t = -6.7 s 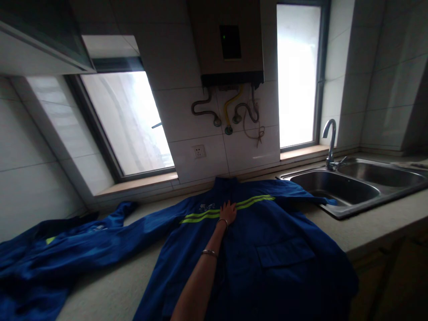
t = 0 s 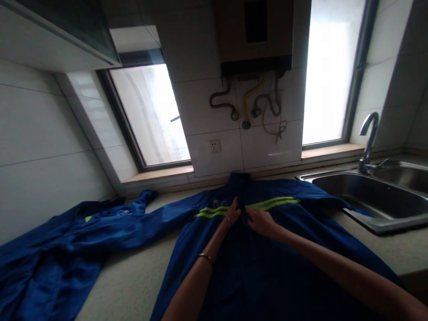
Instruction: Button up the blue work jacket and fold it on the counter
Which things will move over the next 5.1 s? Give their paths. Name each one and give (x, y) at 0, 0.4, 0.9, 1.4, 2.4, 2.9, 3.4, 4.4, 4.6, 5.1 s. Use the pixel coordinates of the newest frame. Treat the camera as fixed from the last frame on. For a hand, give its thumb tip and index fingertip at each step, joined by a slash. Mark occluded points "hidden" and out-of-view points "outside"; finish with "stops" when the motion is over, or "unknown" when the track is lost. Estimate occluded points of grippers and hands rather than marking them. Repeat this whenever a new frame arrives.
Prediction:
blue work jacket with yellow stripes: (249, 244) (250, 248) (251, 251) (253, 253) (261, 262) (263, 265) (260, 257) (252, 246) stops
left hand: (240, 210)/(242, 198) (243, 213)/(246, 210) (250, 215)/(255, 217) (263, 224)/(265, 218) (264, 227)/(267, 218) (265, 227)/(267, 218) (253, 210)/(257, 209) (244, 209)/(245, 211) (244, 211)/(245, 215) (244, 207)/(245, 209)
right hand: (250, 220)/(249, 214) (256, 228)/(253, 223) (258, 226)/(260, 221) (272, 231)/(263, 229) outside outside outside (254, 207)/(249, 204) (259, 206)/(250, 203) (254, 200)/(247, 199)

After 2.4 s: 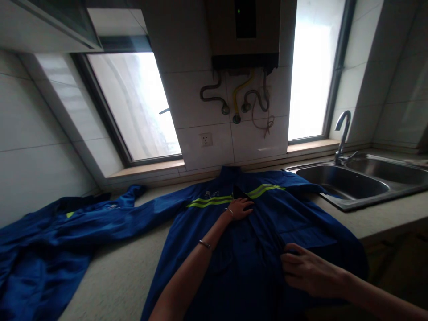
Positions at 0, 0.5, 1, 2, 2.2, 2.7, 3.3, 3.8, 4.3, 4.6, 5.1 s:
blue work jacket with yellow stripes: (249, 239) (251, 240) (248, 235) (241, 229) stops
left hand: (252, 211)/(255, 204) (253, 211)/(255, 204) (242, 197)/(246, 196) (234, 198)/(235, 200) (234, 200)/(235, 203) (234, 196)/(235, 198) (235, 193)/(236, 191) (240, 195)/(237, 191) (236, 196)/(234, 189) (235, 196)/(234, 191) (237, 196)/(231, 190)
right hand: (291, 281)/(292, 285) outside (307, 301)/(293, 295) (243, 195)/(239, 193) (248, 194)/(240, 192) (243, 188)/(237, 188) (241, 192)/(234, 190) (242, 191)/(235, 189) (241, 190)/(235, 190) (241, 190)/(235, 189) (244, 194)/(237, 186)

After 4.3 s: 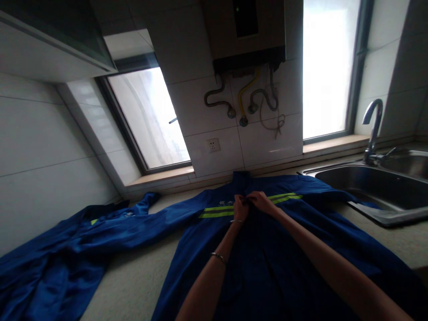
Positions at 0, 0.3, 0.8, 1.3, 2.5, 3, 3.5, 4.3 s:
blue work jacket with yellow stripes: (255, 243) (255, 243) (255, 244) (254, 244) (254, 245) (255, 244) (256, 245) (259, 254)
left hand: (246, 205)/(244, 198) (245, 204)/(243, 199) (247, 204)/(240, 198) (247, 205)/(242, 199) (247, 203)/(245, 198) (246, 207)/(245, 202) (246, 210)/(248, 211) (251, 233)/(254, 233)
right hand: (251, 199)/(245, 198) (252, 198)/(245, 198) (254, 203)/(247, 194) (255, 202)/(248, 194) (251, 199)/(249, 194) (254, 204)/(250, 198) (257, 193)/(254, 190) (263, 235)/(265, 237)

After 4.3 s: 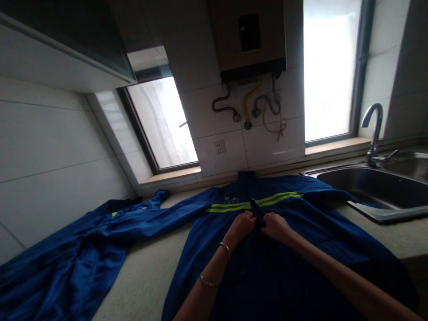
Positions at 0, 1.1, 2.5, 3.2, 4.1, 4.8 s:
left hand: (253, 225)/(256, 225) (254, 220)/(258, 217) (258, 219)/(250, 212) (258, 218)/(251, 208) (257, 216)/(253, 211) (250, 212)/(248, 205)
right hand: (264, 226)/(265, 229) (260, 222)/(255, 221) (262, 220)/(257, 214) (264, 219)/(261, 218) (264, 222)/(260, 221) (266, 218)/(260, 218)

